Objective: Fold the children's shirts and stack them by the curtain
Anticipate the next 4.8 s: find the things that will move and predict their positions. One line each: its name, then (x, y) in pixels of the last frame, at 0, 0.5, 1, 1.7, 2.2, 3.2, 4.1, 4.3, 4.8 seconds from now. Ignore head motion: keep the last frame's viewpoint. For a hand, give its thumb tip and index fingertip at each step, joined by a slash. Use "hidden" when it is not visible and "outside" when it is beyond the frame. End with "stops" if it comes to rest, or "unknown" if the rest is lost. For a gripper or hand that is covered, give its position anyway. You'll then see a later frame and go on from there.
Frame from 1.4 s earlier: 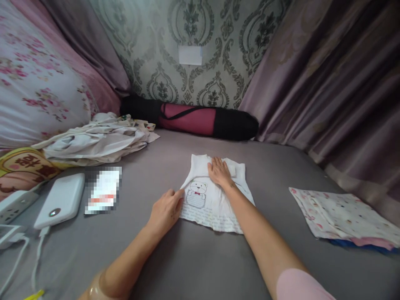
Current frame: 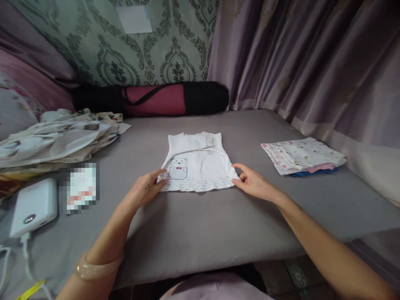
white child's shirt with bear print: (197, 163) (197, 163) (196, 158) (197, 144) (197, 144) (199, 157) stops
left hand: (168, 180)/(168, 172) (162, 191)/(169, 176) (164, 168)/(169, 167) (173, 132)/(171, 134) (169, 136)/(164, 138) (175, 161)/(164, 166) (167, 147)/(164, 145) (174, 146)/(173, 141) (197, 158)/(193, 148)
right hand: (235, 181)/(231, 169) (242, 178)/(232, 177) (235, 163)/(229, 163) (221, 132)/(222, 136) (229, 136)/(225, 137) (224, 162)/(230, 163) (229, 146)/(229, 142) (222, 146)/(219, 139) (199, 160)/(195, 149)

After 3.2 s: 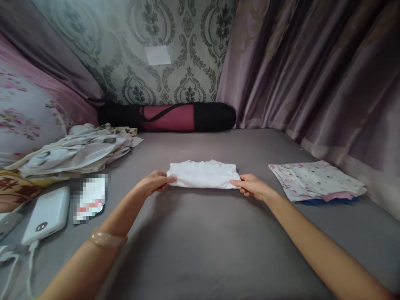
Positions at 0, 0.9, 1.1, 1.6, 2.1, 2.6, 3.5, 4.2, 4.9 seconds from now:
left hand: (180, 178)/(169, 182) (174, 162)/(171, 160) (181, 162)/(180, 157) (202, 176)/(199, 165) (201, 176)/(199, 166) (190, 181)/(188, 168) (198, 171)/(194, 161) (204, 173)/(200, 164) (199, 173)/(195, 165)
right hand: (229, 182)/(235, 183) (235, 165)/(235, 161) (227, 165)/(225, 158) (204, 178)/(200, 166) (203, 178)/(200, 166) (215, 181)/(214, 168) (218, 169)/(221, 159) (215, 169)/(221, 161) (201, 173)/(203, 163)

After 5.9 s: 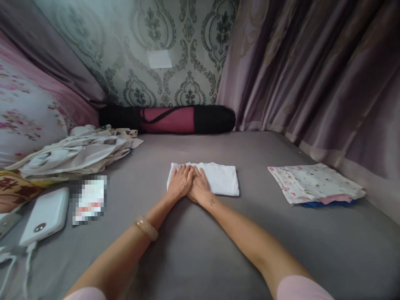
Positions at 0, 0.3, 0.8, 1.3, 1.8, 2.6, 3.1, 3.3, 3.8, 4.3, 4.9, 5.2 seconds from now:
white child's shirt with bear print: (204, 178) (204, 178) (204, 178) (204, 178) (204, 178) (204, 178) (202, 179) (202, 180) (202, 178) (200, 195) stops
left hand: (190, 172)/(189, 166) (189, 169)/(189, 165) (192, 172)/(189, 165) (187, 174)/(183, 167) (188, 176)/(184, 167) (199, 189)/(201, 169) (189, 167)/(189, 163) (187, 168)/(185, 164) (187, 166)/(184, 163) (173, 194)/(177, 183) (195, 185)/(198, 175) (194, 186)/(195, 176)
right hand: (183, 183)/(183, 168) (194, 175)/(193, 164) (204, 173)/(205, 164) (214, 174)/(218, 165) (217, 177)/(220, 167) (210, 186)/(202, 174) (218, 165)/(215, 164) (218, 168)/(216, 165) (222, 166)/(221, 164) (230, 197)/(221, 189) (199, 186)/(197, 174) (197, 187)/(197, 175)

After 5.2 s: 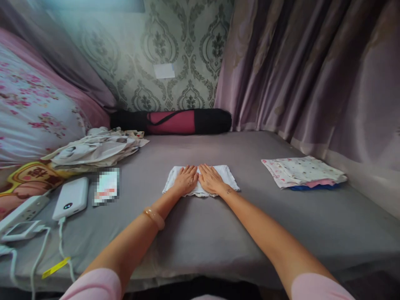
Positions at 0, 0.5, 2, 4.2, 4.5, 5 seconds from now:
white child's shirt with bear print: (201, 181) (201, 181) (205, 180) (300, 166) (295, 173) (288, 176)
left hand: (197, 175)/(197, 168) (193, 174)/(192, 168) (172, 172)/(175, 167) (288, 157)/(283, 154) (287, 165)/(282, 164) (232, 161)/(224, 157)
right hand: (199, 175)/(199, 167) (207, 175)/(207, 166) (175, 185)/(177, 174) unknown

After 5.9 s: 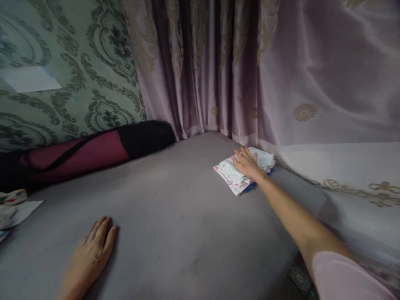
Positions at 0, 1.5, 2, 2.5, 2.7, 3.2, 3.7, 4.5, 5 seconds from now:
cream patterned long-sleeved child's shirt: hidden outside outside outside outside (94, 270) (116, 254) (134, 245) (139, 248)
left hand: (114, 235)/(114, 221) outside unknown
right hand: (233, 158)/(235, 152) (194, 219)/(186, 197) unknown

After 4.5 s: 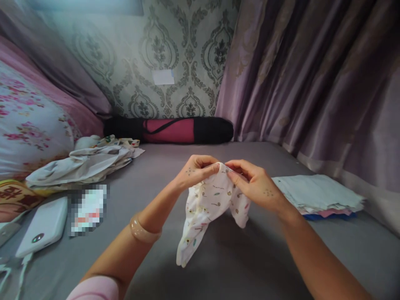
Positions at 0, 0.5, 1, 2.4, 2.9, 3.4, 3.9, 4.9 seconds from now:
cream patterned long-sleeved child's shirt: (211, 200) (213, 204) (217, 201) (198, 171) (196, 164) (200, 175) (197, 159) (196, 210)
left hand: (224, 167)/(222, 171) (227, 171)/(218, 180) (206, 159)/(212, 170) (157, 131)/(160, 137) (163, 133)/(164, 137) (172, 140)/(173, 143) (162, 138)/(167, 138) (177, 173)/(175, 175)
right hand: (229, 173)/(225, 167) (223, 176)/(223, 172) (234, 172)/(232, 172) (234, 134)/(230, 130) (232, 133)/(229, 135) (228, 141)/(227, 141) (234, 134)/(230, 134) (211, 175)/(214, 175)

